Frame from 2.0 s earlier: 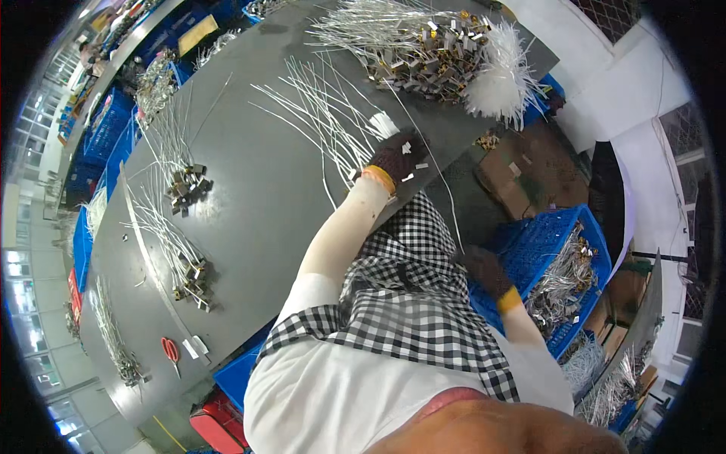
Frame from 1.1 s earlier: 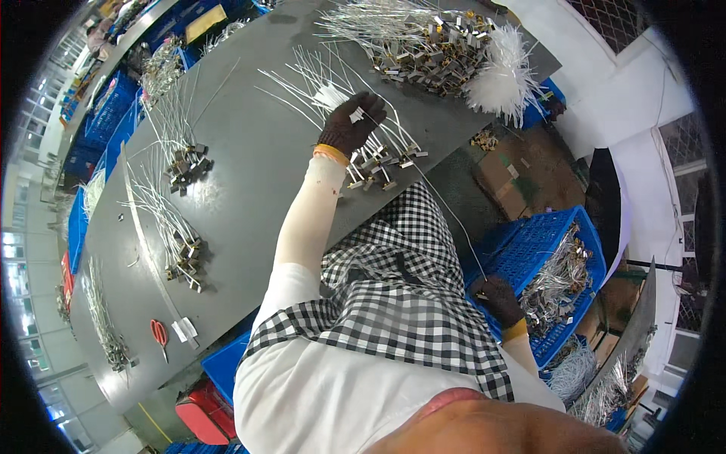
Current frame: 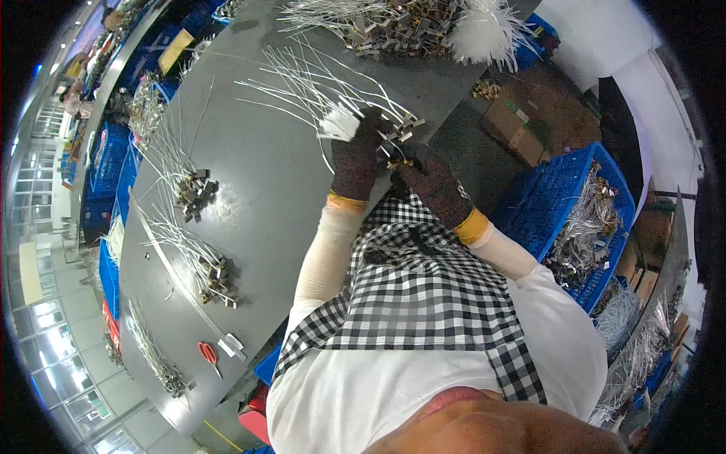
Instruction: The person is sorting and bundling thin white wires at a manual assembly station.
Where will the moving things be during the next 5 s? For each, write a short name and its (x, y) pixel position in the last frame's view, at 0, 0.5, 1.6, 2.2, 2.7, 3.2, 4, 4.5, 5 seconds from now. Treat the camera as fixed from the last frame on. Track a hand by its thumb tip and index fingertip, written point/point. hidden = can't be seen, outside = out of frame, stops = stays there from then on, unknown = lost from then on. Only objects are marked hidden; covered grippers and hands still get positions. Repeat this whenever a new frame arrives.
bunch of short white sleeves: (340, 124) (342, 129) (326, 175) (302, 209) (354, 143) (343, 104) (427, 108) (551, 190) (342, 117)
white wire with connector: hidden hidden hidden (312, 180) (392, 148) (424, 205) (481, 229) (568, 198) (355, 82)
left hand: (382, 131)/(378, 114) (385, 139)/(392, 126) (356, 177)/(359, 174) (343, 218)/(338, 205) (398, 161)/(392, 150) (372, 107)/(379, 103) (456, 146)/(463, 135) (554, 247)/(570, 228) (400, 141)/(403, 116)
right hand: (400, 167)/(400, 145) (394, 153)/(400, 118) (407, 82)/(404, 80) (354, 227)/(355, 217) (421, 192)/(416, 194) (468, 309)/(463, 301) (490, 323)/(490, 315) (544, 278)/(545, 266) (427, 163)/(415, 146)

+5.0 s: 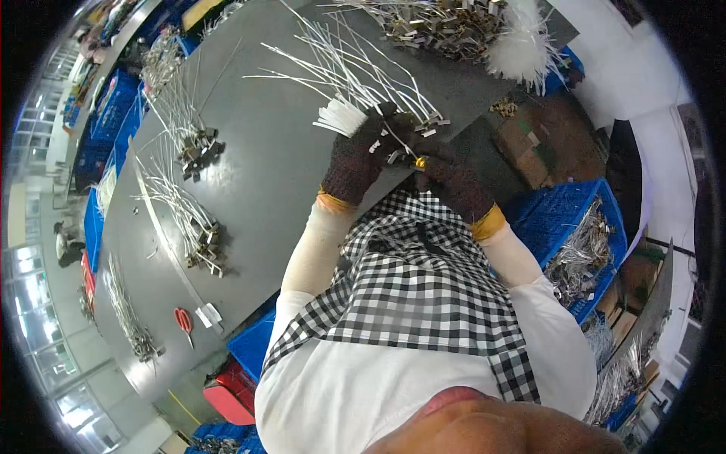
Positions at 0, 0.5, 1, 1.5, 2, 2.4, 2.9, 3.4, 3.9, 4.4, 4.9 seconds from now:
bunch of short white sleeves: (341, 117) (324, 106) (345, 151) (339, 102) (319, 121) (271, 167) (216, 220) (287, 151) (312, 138) (325, 135) (364, 94)
bunch of sleeved white wires with connectors: (357, 82) (357, 82) (357, 82) (357, 82) (357, 82) (249, 149) (236, 194) (240, 184) stops
white wire with connector: (354, 82) (357, 109) (327, 105) (328, 82) hidden hidden hidden hidden hidden hidden hidden
left hand: (400, 141)/(403, 116) (369, 125)/(371, 111) (370, 148)/(376, 137) (366, 102)/(367, 98) (334, 120)/(330, 129) (282, 160)/(284, 167) (220, 219)/(215, 220) (307, 143)/(313, 138) (339, 134)/(344, 130) (363, 148)/(366, 133) (405, 116)/(397, 94)
right hand: (427, 163)/(415, 146) (427, 171)/(418, 159) (396, 162)/(386, 145) (405, 122)/(392, 121) (402, 86)/(403, 76) (303, 172)/(307, 150) (301, 190)/(296, 173) (401, 24)/(394, 11) outside (413, 30)/(411, 15) (408, 76)/(410, 65)

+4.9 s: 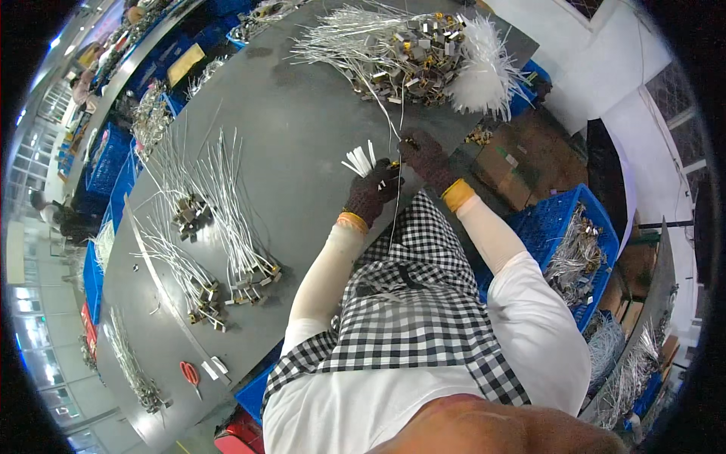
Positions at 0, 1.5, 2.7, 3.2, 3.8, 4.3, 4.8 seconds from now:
bunch of short white sleeves: (361, 161) (307, 133) (305, 139) (322, 188) (308, 196) (277, 205) (261, 181)
white wire with connector: (383, 111) (411, 202) (386, 186) (323, 131) (328, 160) stops
white wire with connector: (398, 182) (398, 182) (398, 182) (398, 182) (398, 182) (356, 92) (372, 202)
white wire with yellow connector: (380, 108) (352, 129) stops
left hand: (395, 183)/(389, 162) (331, 125)/(336, 119) (333, 142)/(346, 130) (360, 208)/(370, 186) (326, 199)/(330, 196) (306, 199)/(307, 188) (285, 165)/(291, 150)
right hand: (400, 147)/(403, 135) (486, 293)/(483, 292) (461, 272)/(457, 266) (371, 203)/(364, 182) (402, 105)/(394, 88) (390, 107)/(379, 92) (436, 237)/(425, 227)

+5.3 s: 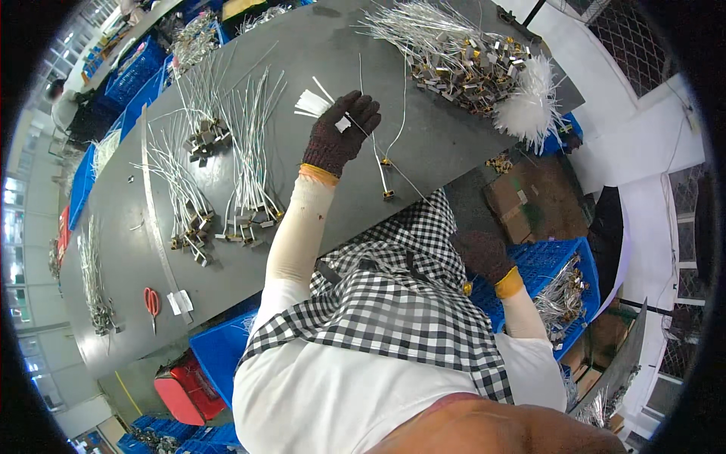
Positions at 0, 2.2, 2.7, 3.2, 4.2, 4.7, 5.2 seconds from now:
bunch of short white sleeves: (313, 103) (278, 80) (298, 80) (377, 127) (365, 139) (397, 136) (398, 100)
white wire with connector: (408, 182) (374, 126) (388, 103) (400, 117) stops
white wire with connector: hidden hidden hidden hidden hidden (439, 129) (460, 206)
left hand: (342, 102)/(356, 95) (316, 70)/(314, 66) (334, 89)/(334, 83) (388, 141)/(387, 146) (387, 150)/(391, 159) (412, 166)/(422, 160) (420, 111)/(424, 105)
right hand: (460, 250)/(452, 239) (432, 223)/(426, 207) (417, 191)/(415, 180) (449, 111)/(450, 103) (446, 104)/(451, 90) (452, 196)/(450, 186) (473, 308)/(468, 301)

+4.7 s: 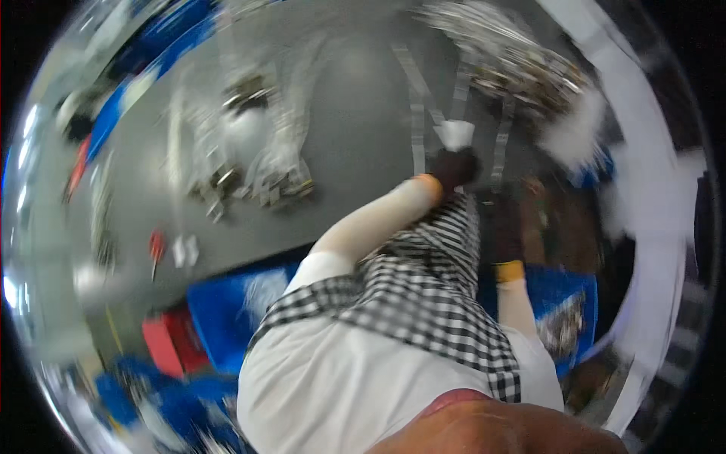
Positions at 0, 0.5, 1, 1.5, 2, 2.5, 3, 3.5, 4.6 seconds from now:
bunch of short white sleeves: (456, 134) (466, 100) (441, 75) (461, 117) (455, 159) (436, 123) (450, 131) (436, 128) (487, 134)
white wire with connector: (501, 142) (503, 223) (499, 210) (494, 158) (488, 104) (453, 93) (456, 84) (456, 95) (456, 95)
left hand: (462, 168)/(473, 165) (484, 117)/(489, 113) (471, 90)/(473, 83) (476, 134)/(485, 135) (463, 169)/(468, 158) (460, 158)/(467, 141) (457, 146)/(453, 148) (450, 144)/(452, 148) (502, 151)/(508, 153)
right hand: (492, 209)/(493, 199) (477, 324)/(474, 315) (479, 323)/(475, 320) (482, 261)/(480, 252) (470, 183)/(488, 161) (466, 174)/(475, 153) (464, 172)/(466, 161) (513, 114)/(514, 110) (475, 282)/(475, 281)

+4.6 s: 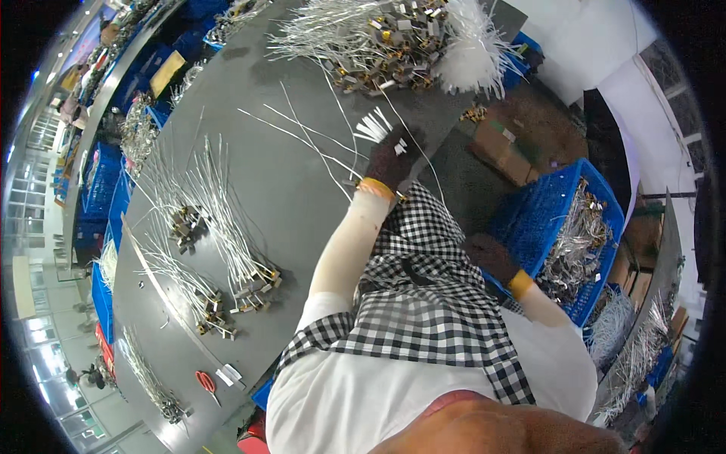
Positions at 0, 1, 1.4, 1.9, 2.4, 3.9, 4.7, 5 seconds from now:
bunch of short white sleeves: (373, 127) (313, 137) (274, 140) (297, 143) (322, 177) (333, 173) (351, 177) (317, 163)
white wire with connector: (429, 162) (410, 189) (395, 186) (395, 186) (306, 139) (330, 130) (344, 138) (320, 154)
left hand: (397, 130)/(405, 126) (341, 130)/(349, 120) (296, 124)/(302, 116) (325, 138)/(334, 127) (374, 187)/(371, 172) (366, 181)/(366, 170) (376, 186)/(380, 181) (359, 181)/(357, 166)
right hand: (464, 254)/(465, 251) (479, 267)/(476, 265) (489, 275)/(483, 269) (472, 267)/(469, 265) (408, 231)/(398, 226) (405, 240)/(400, 242) (399, 219)/(395, 223) (396, 244)/(397, 229)

